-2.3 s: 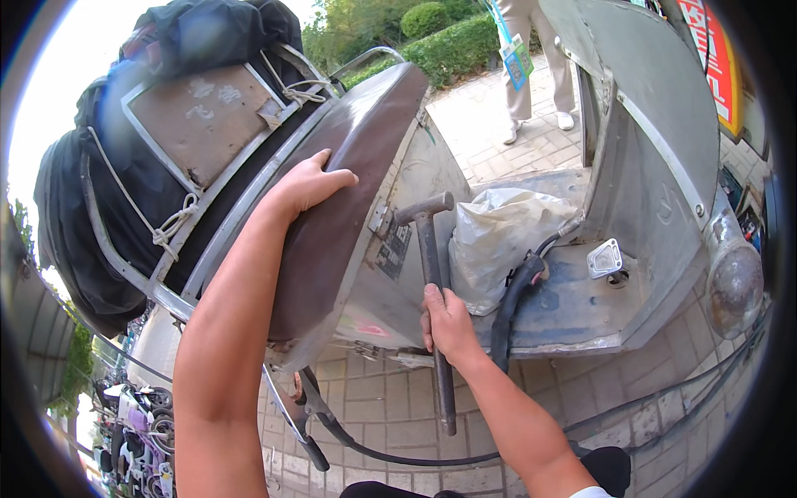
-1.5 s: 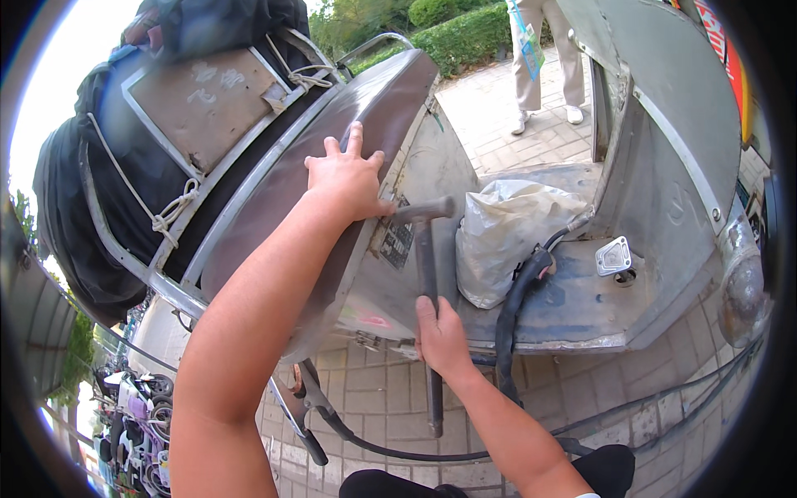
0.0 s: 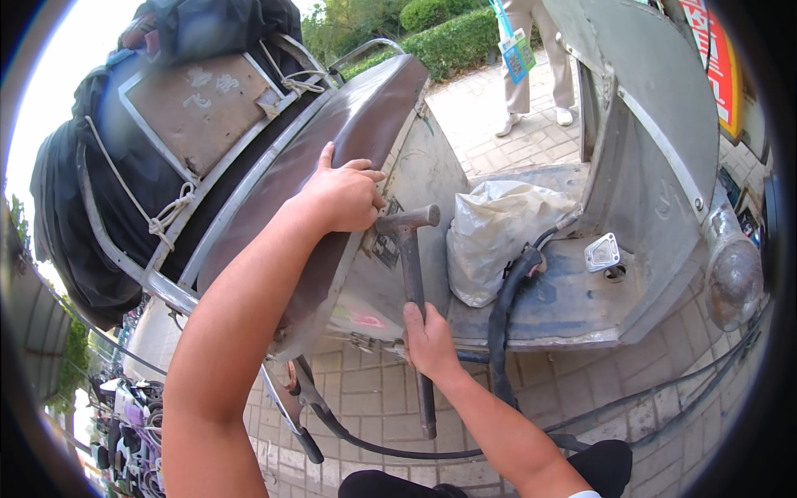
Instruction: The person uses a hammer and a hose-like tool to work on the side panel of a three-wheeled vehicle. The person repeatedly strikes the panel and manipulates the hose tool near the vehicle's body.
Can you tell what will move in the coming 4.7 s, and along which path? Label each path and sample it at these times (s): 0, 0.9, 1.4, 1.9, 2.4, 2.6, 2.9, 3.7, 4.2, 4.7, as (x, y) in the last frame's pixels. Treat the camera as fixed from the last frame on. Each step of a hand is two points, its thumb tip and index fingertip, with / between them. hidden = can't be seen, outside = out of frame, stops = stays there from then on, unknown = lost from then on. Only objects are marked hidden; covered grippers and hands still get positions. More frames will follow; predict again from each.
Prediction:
metal hammer with pipe handle: (416, 303) (552, 330) (558, 327) (563, 314) stops
black welding torch with hose: (521, 274) (521, 274) (521, 274) (521, 270) (489, 343) (458, 340) (451, 330) (459, 321) stops
left hand: (362, 211)/(381, 211) (388, 218)/(388, 192) (406, 256)/(394, 219) (450, 263)/(417, 222) (427, 202)/(413, 195) (375, 184)/(376, 175) (372, 192)/(378, 171) (369, 198)/(379, 188) (384, 193)/(382, 171) (383, 192)/(380, 172)
right hand: (409, 305)/(412, 324) (540, 325)/(561, 298) (545, 295)/(563, 275) (506, 281)/(543, 266) (499, 342)/(486, 344) (458, 332)/(449, 338) (444, 320)/(438, 327) (454, 291)/(445, 308) stops

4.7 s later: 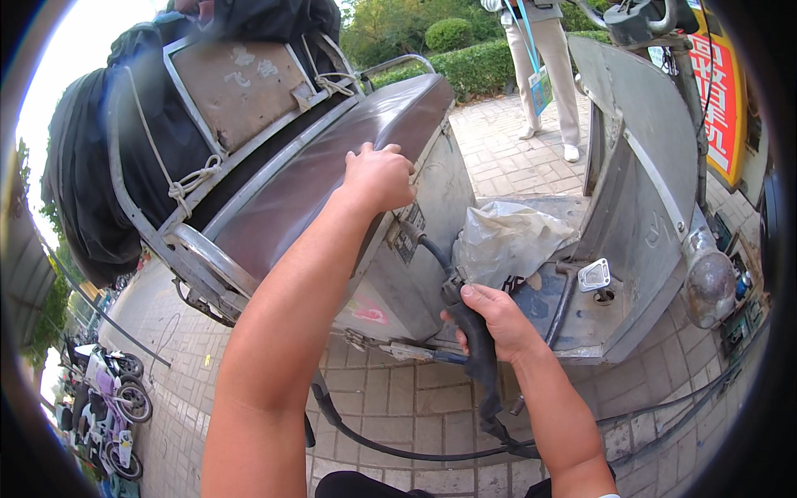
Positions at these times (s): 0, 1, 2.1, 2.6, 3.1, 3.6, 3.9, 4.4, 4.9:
black welding torch with hose: (466, 315) (453, 321) (483, 308) (476, 311) (477, 311) (471, 309) (477, 308) (470, 310) (475, 306)
silver ground clamp with cable: (309, 423) (309, 423) (288, 374) (302, 367) (298, 374) stops
left hand: (409, 193)/(407, 175) (410, 193)/(406, 175) (289, 405)/(293, 383) (323, 418)/(329, 385) (318, 429)/(321, 401) (319, 427)/(319, 398) (316, 426)/(320, 391) stops
right hand: (464, 285)/(454, 303) (451, 300)/(441, 311) (491, 278)/(473, 300) (481, 284)/(468, 301) (483, 285)/(467, 300) (473, 287)/(463, 300) (478, 285)/(469, 299) (470, 287)/(462, 301) (477, 280)/(464, 296)

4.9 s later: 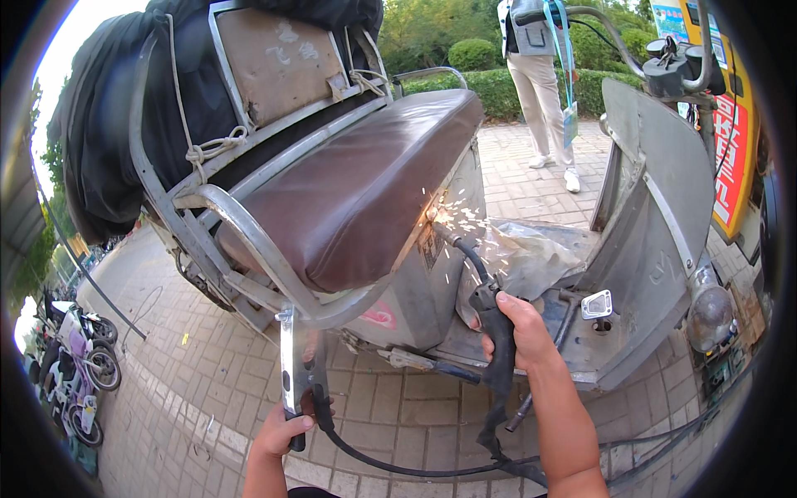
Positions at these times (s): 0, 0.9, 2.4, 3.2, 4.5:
black welding torch with hose: (494, 319) (492, 326) (490, 330) (505, 320) (537, 310)
left hand: (310, 422)/(314, 387) (303, 418)/(304, 387) (293, 425)/(292, 392) (296, 424)/(296, 395) (311, 422)/(313, 389)
right hand: (499, 294)/(483, 308) (496, 303)/(480, 312) (492, 307)/(479, 319) (505, 293)/(493, 310) (545, 281)/(526, 298)

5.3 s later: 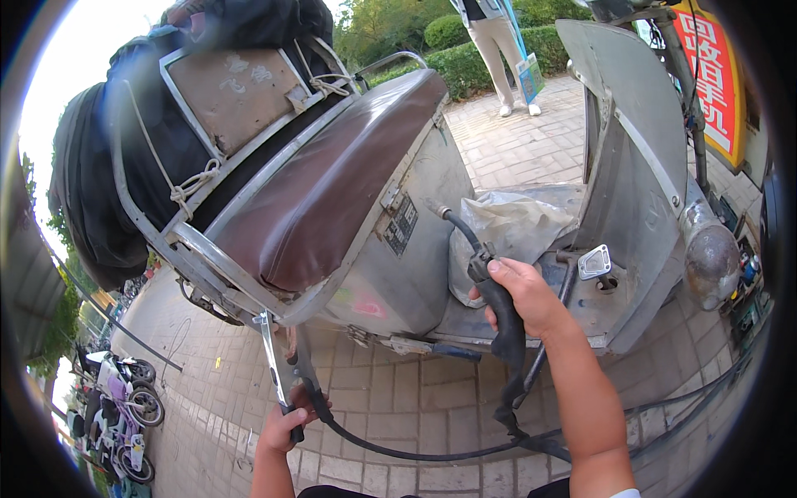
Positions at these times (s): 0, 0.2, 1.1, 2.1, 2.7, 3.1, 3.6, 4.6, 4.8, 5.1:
black welding torch with hose: (493, 290) (481, 292) (487, 289) (500, 284) (532, 296) (598, 389) (592, 401) (572, 394) stops
silver ground clamp with cable: (276, 367) (277, 366) (281, 365) (330, 393) (429, 423) (444, 420) (485, 393) (488, 379) stops
left hand: (304, 413)/(313, 386) (304, 412)/(312, 385) (304, 414)/(315, 389) (347, 445)/(344, 436) (431, 457)/(429, 460) (432, 459)/(427, 453) (482, 431)/(468, 428) (497, 421)/(482, 425) (497, 419)/(483, 424) (493, 414)/(479, 416)
right hand: (490, 261)/(482, 279) (477, 267)/(469, 284) (485, 254)/(474, 276) (499, 247)/(486, 272) (544, 258)/(509, 271) (621, 356)/(590, 344) (621, 374)/(588, 357) (592, 375)/(567, 362) (589, 367)/(564, 358) (591, 366)/(566, 356)

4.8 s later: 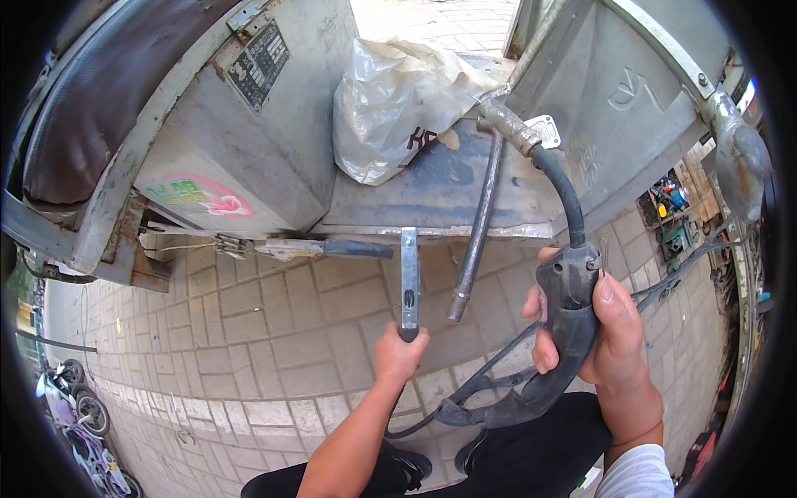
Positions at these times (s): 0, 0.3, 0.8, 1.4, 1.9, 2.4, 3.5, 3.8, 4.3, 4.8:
metal hammer with pipe handle: (482, 218) (482, 218) (482, 218) (482, 218) (482, 218) (482, 218) (469, 266) (455, 194) (449, 134) outside
black welding torch with hose: (570, 308) (573, 305) (565, 312) (553, 306) (371, 196) (356, 180) (547, 130) (574, 127) (623, 122) (612, 123)
silver ground clamp with cable: (410, 281) (409, 273) (412, 281) (404, 285) (453, 352) stops
left hand: (425, 330)/(408, 336) (418, 323)/(400, 327) (408, 327)/(397, 327) (402, 323)/(392, 322) (380, 327)/(359, 308) (115, 45)/(95, 19) (476, 287)/(454, 286) (416, 256)/(396, 242) (478, 130)/(468, 116) unknown
right hand: (608, 275)/(546, 255) (608, 273)/(546, 254) (595, 280)/(536, 261) (578, 278)/(527, 268) (349, 154)/(340, 165) (333, 118)/(326, 148) (554, 73)/(515, 101) (586, 72)/(548, 95) (642, 67)/(602, 83) (629, 65)/(582, 80)

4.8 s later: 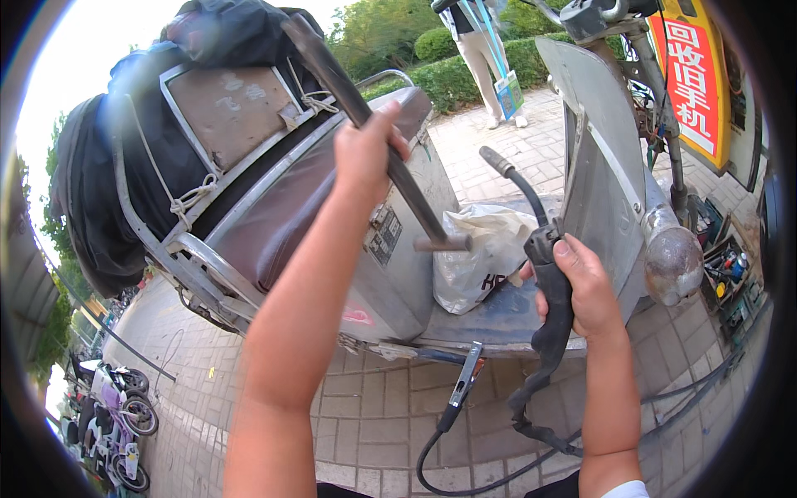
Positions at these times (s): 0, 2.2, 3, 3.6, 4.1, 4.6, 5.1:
metal hammer with pipe handle: (380, 143) (351, 143) (351, 143) (350, 142) (353, 151) (355, 154) (365, 193)
black welding torch with hose: (553, 276) (440, 308) (430, 306) (440, 304) (445, 299) (443, 299) (438, 307)
left hand: (395, 104)/(390, 124) (355, 97)/(351, 116) (360, 96)/(353, 115) (356, 96)/(351, 115) (353, 98)/(348, 117) (352, 100)/(345, 120) (234, 100)/(230, 128)
right hand: (559, 239)/(540, 253) (427, 289)/(424, 290) (413, 290)/(416, 287) (437, 276)/(426, 292) (442, 268)/(430, 291) (437, 268)/(428, 287) (428, 277)/(420, 291)

